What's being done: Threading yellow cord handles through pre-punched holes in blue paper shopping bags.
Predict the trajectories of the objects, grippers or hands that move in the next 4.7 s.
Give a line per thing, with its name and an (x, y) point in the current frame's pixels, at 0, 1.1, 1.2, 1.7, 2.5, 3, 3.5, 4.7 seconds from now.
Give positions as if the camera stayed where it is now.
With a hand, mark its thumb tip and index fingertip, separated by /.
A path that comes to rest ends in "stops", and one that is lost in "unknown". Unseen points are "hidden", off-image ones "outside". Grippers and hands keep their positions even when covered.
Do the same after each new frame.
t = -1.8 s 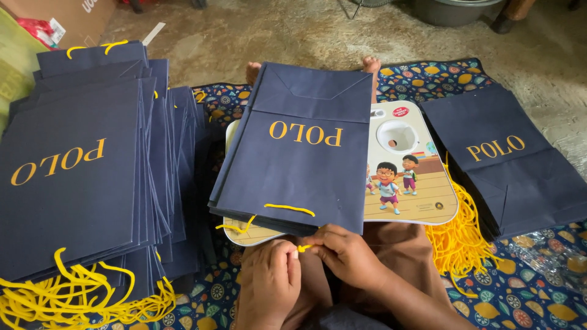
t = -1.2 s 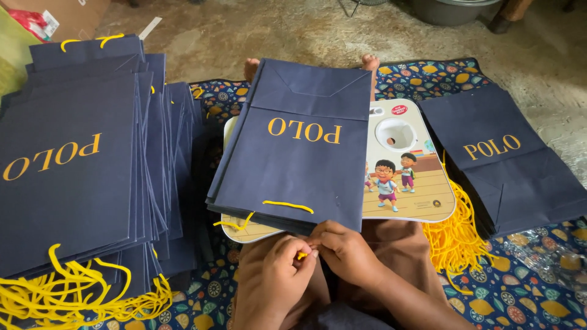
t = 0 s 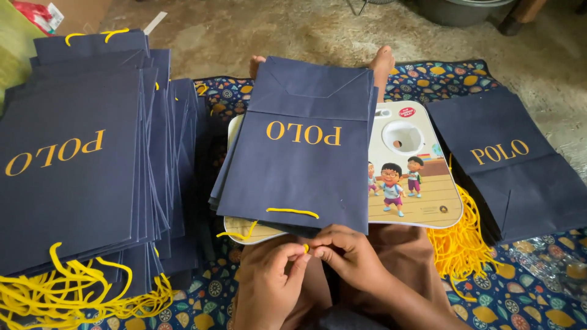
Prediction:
navy POLO paper bag: (301, 145) (297, 137) (297, 136) (297, 140) (293, 135) (292, 132) (293, 130) (295, 139)
yellow cord handle: (293, 211) (291, 204) (292, 204) (290, 208) (267, 216) (265, 214) (264, 211) (257, 228)
left hand: (306, 255)/(301, 250) (264, 231)/(257, 217) (252, 231)/(246, 220) (283, 234)/(282, 233) (267, 222)/(263, 222) (264, 217)/(262, 213) (265, 218)/(261, 217) (266, 239)/(246, 218)
right hand: (315, 253)/(309, 246) (312, 246)/(306, 233) (309, 247)/(304, 238) (300, 249)/(296, 236) (272, 218)/(270, 205) (268, 216)/(263, 213) (271, 211)/(265, 211) (270, 225)/(264, 223)

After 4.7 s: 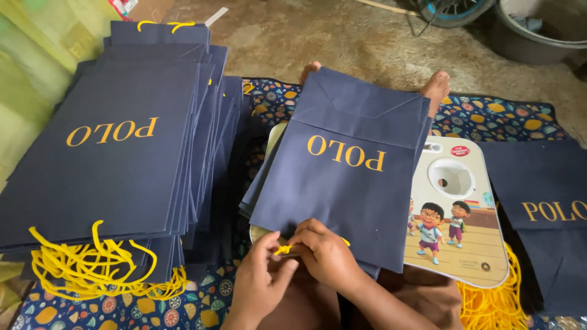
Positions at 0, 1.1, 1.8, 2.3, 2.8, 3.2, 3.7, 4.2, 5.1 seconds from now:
yellow cord handle: (285, 249) (284, 258) (293, 258) (293, 258) (294, 257) (294, 259) (288, 258) (287, 264) (293, 261)
left hand: (293, 263)/(276, 237) (280, 273)/(277, 256) (287, 267)/(287, 261) (287, 264)/(287, 262) (288, 261)/(288, 260) (289, 259)/(287, 261) (282, 259)/(279, 259) (298, 266)/(291, 263) (293, 272)/(286, 257)
right hand: (299, 250)/(294, 246) (302, 253)/(292, 250) (297, 263)/(294, 260) (297, 260)/(294, 260) (298, 263)/(290, 259) (295, 264)/(291, 261) (297, 260)/(289, 254) (303, 263)/(294, 260) (299, 257)/(290, 255)

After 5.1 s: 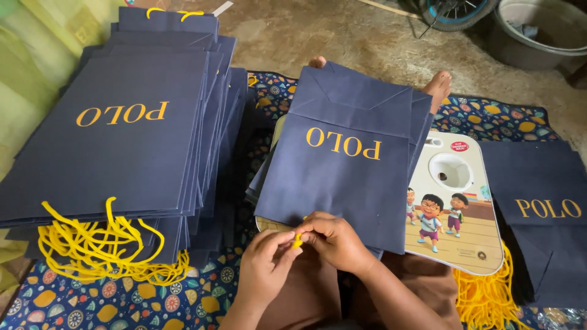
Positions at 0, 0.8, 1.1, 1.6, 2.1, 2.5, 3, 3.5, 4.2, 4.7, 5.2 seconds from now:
navy POLO paper bag: (339, 155) (338, 156) (338, 155) (339, 155) (338, 156) (341, 155) (343, 159) (338, 158) (346, 165) (353, 159) (365, 178)
yellow cord handle: (298, 240) (299, 243) (295, 241) (293, 254) (296, 249) (320, 220) (316, 231) (314, 269) (317, 271) (273, 277) (252, 238)
left hand: (298, 250)/(292, 236) (291, 251)/(290, 240) (302, 251)/(296, 236) (297, 255)/(294, 256) (297, 263)/(297, 261) (312, 256)/(311, 245) (332, 272)/(334, 248) (338, 271)/(335, 244) (334, 257)/(334, 236) (312, 250)/(311, 243) (301, 241)/(299, 228)
right hand: (304, 237)/(296, 234) (306, 242)/(297, 238) (305, 241)/(298, 237) (304, 245)/(298, 244) (299, 241)/(296, 240) (332, 228)/(330, 216) (331, 241)/(328, 234) (306, 311)/(311, 297) (318, 313)/(322, 304) (436, 292)/(481, 261) (333, 277)/(335, 237)

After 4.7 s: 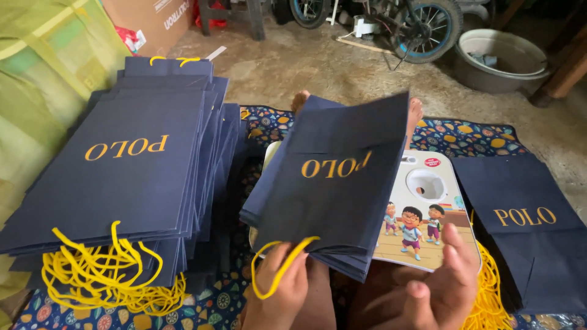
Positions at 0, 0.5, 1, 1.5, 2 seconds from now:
navy POLO paper bag: (335, 172) (350, 192) (341, 187) stops
yellow cord handle: (269, 284) (249, 254) (248, 260) (253, 251) (253, 251)
left hand: (303, 257)/(302, 251) (294, 253)/(293, 243) (295, 261)/(267, 240) (296, 258)/(262, 239) (299, 254)/(269, 234)
right hand: (410, 281)/(444, 249) (327, 286)/(326, 248) (342, 278)/(341, 248) (430, 234)/(432, 221) (418, 236)/(423, 226)

